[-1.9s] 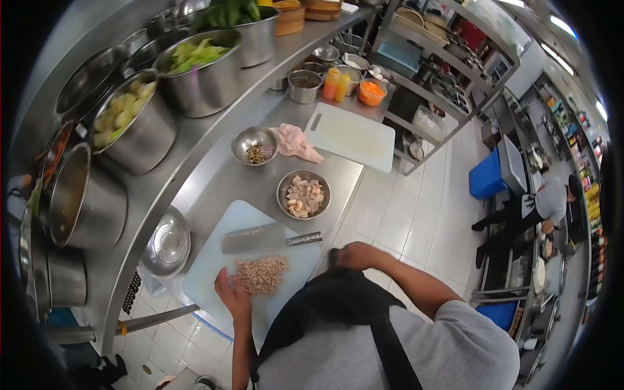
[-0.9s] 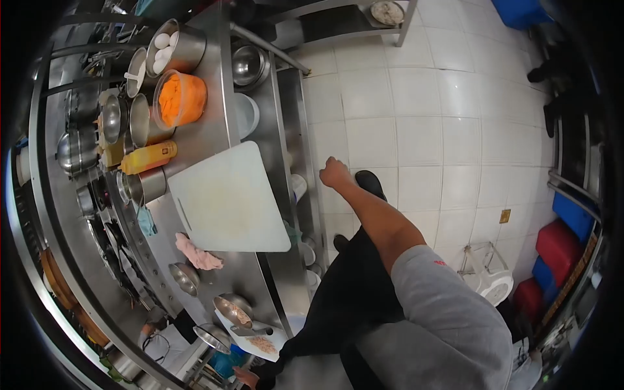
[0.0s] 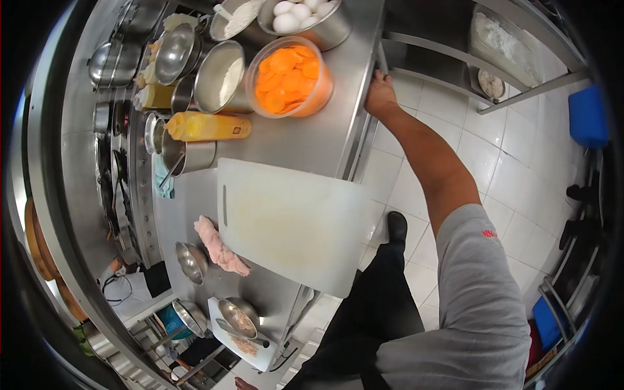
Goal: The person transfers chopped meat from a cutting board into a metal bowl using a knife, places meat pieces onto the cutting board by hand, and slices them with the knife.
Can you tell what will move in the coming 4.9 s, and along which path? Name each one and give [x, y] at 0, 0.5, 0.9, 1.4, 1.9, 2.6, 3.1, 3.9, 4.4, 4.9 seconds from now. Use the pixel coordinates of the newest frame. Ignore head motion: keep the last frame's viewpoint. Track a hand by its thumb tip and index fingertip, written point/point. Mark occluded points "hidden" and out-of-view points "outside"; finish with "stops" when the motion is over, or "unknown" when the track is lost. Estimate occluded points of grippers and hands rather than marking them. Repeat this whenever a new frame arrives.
steel cleaver: [239, 333] [239, 333] [239, 333] [239, 333] [231, 331] [259, 349] [251, 357] [223, 350] [248, 342] [236, 342]
small steel bowl: [403, 76] [426, 79] [297, 294] [211, 297] stops
pile of finely chopped meat: [245, 346] [245, 346] [245, 346] [245, 346] [245, 346] [246, 339] [241, 344] [219, 294] stops
right hand: [367, 96]/[366, 92] [442, 85]/[432, 82] [314, 315]/[300, 294] [224, 318]/[219, 314] [251, 346]/[241, 338] [270, 361]/[273, 360] [261, 370]/[264, 367] [229, 363]/[232, 362] [266, 361]/[265, 355] [255, 356]/[242, 348]

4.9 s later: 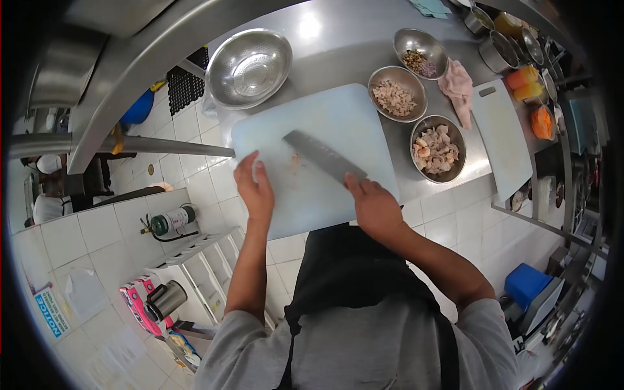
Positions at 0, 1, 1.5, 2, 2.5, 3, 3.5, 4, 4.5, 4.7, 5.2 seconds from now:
steel cleaver: [331, 162] [312, 206] [437, 165] [473, 193] [424, 190] [376, 171] [372, 175] [379, 182] [392, 186] [379, 176] [392, 195]
small meat morsel: hidden hidden hidden [408, 89] [365, 133] [349, 150] [347, 153] [341, 161] [356, 158] [348, 161] [355, 161]
left hand: [261, 164]/[257, 155] [298, 170]/[278, 152] [416, 90]/[417, 84] [405, 90]/[406, 87] [357, 137]/[362, 131] [345, 160]/[348, 156] [343, 162]/[345, 160] [338, 166]/[338, 162] [349, 164]/[353, 157] [345, 164]/[348, 159] [336, 160]/[335, 145]
right hand: [362, 202]/[352, 177] [327, 223]/[334, 220] [444, 196]/[440, 202] [472, 226]/[468, 227] [440, 231]/[442, 229] [408, 209]/[406, 200] [407, 213]/[405, 204] [404, 211]/[408, 210] [406, 217]/[411, 222] [403, 213]/[409, 211] [405, 223]/[408, 227]

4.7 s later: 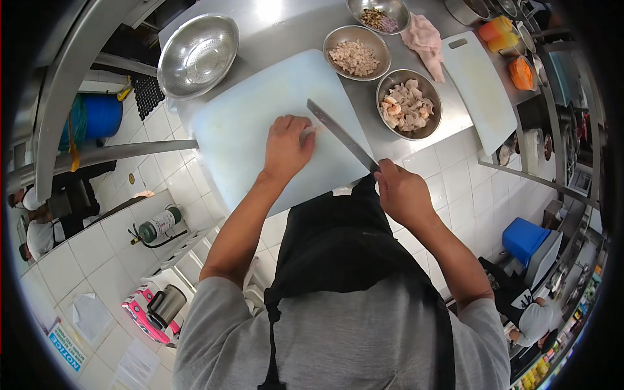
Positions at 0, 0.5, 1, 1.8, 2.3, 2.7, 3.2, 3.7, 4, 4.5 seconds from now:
steel cleaver: [347, 140] [365, 159] [334, 167] [472, 162] [458, 164] [458, 162] [443, 153] [351, 126] [347, 116] [350, 116]
handful of meat chunks: hidden hidden hidden [411, 101] [412, 107] [410, 89] [379, 93] [276, 135] [277, 136] [267, 136]
left hand: [309, 134]/[311, 128] [299, 131]/[295, 115] [318, 106]/[304, 83] [410, 125]/[423, 92] [404, 119]/[417, 97] [406, 101]/[412, 80] [379, 109]/[386, 91] [271, 171]/[258, 125] [266, 131]/[276, 114] [327, 142]/[334, 138]
right hand: [379, 177]/[385, 174] [384, 188]/[388, 192] [351, 184]/[360, 193] [471, 192]/[466, 196] [459, 196]/[454, 202] [458, 193]/[455, 201] [449, 188]/[449, 198] [379, 162]/[383, 154] [370, 145]/[374, 130] [376, 145]/[379, 135]

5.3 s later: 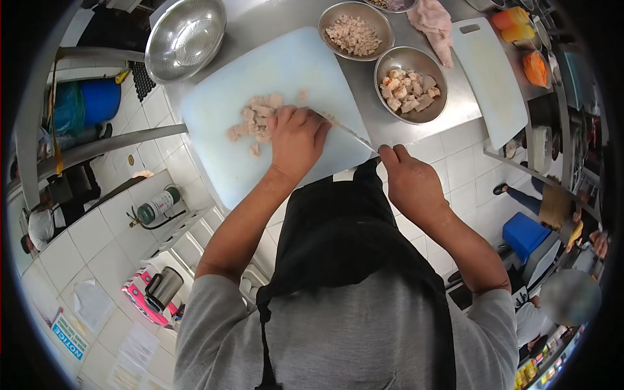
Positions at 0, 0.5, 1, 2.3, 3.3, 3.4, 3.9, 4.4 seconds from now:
steel cleaver: [347, 130] [333, 118] [326, 117] [325, 127] [317, 137] [324, 141] [353, 141] [355, 139]
left hand: [323, 128]/[321, 123] [325, 127]/[321, 122] [323, 127]/[319, 123] [319, 133]/[316, 130] [300, 145]/[300, 127] [313, 149]/[315, 132] [318, 138]/[315, 130] [318, 136]/[318, 128]
right hand: [395, 171]/[390, 158] [381, 149]/[376, 138] [376, 143]/[370, 131] [380, 159]/[369, 142] [358, 158]/[348, 142] [352, 154]/[347, 140] [381, 284]/[362, 244] [586, 234]/[592, 205]

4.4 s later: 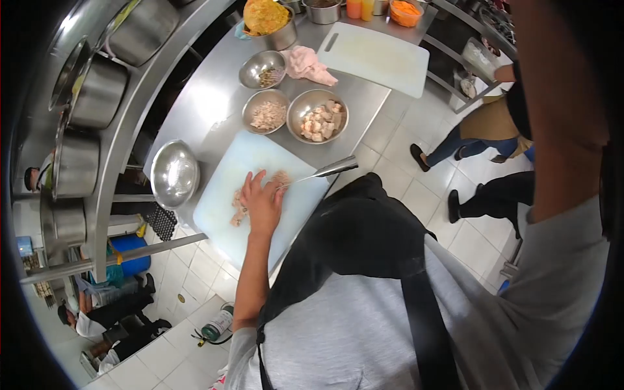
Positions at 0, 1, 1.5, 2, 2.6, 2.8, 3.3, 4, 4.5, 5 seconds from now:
steel cleaver: [307, 177] [299, 180] [300, 181] [286, 162] [291, 178] [288, 173] [290, 179] [291, 182] [285, 172] [291, 171]
left hand: [282, 191]/[279, 186] [283, 192]/[278, 186] [282, 192]/[270, 182] [242, 175]/[237, 169] [283, 189]/[277, 188] [285, 187]/[277, 186] [285, 191]/[285, 188] [275, 205]/[268, 201] [281, 192]/[282, 181] [288, 187]/[286, 180]
right hand: [469, 45]/[463, 27] [485, 111]/[485, 99] [275, 154]/[269, 142] [320, 167]/[317, 158] [324, 173]/[319, 166] [323, 168]/[317, 162] [333, 168]/[324, 166] [324, 176]/[322, 169] [322, 169]/[318, 163] [323, 169]/[321, 163]

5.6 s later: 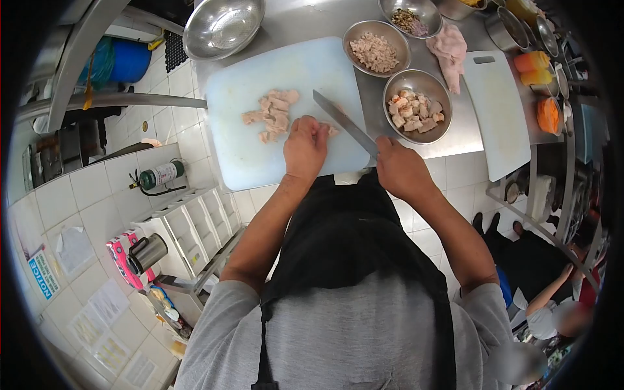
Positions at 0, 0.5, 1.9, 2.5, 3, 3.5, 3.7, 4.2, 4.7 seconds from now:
steel cleaver: [348, 126] [348, 132] [328, 124] [326, 126] [320, 124] [334, 123] [332, 142] [346, 127] [341, 133]
left hand: [324, 129]/[317, 126] [329, 132]/[329, 128] [327, 135]/[321, 127] [324, 135]/[319, 131] [324, 135]/[322, 132] [284, 107]/[285, 99] [287, 96]/[287, 88] [320, 130]/[312, 124] [329, 139]/[326, 129]
right hand: [383, 159]/[383, 149] [386, 173]/[384, 162] [370, 155]/[366, 145] [371, 159]/[365, 146] [363, 154]/[356, 141] [371, 162]/[366, 143] [369, 175]/[364, 158] [377, 162]/[374, 146] [377, 170]/[375, 158]

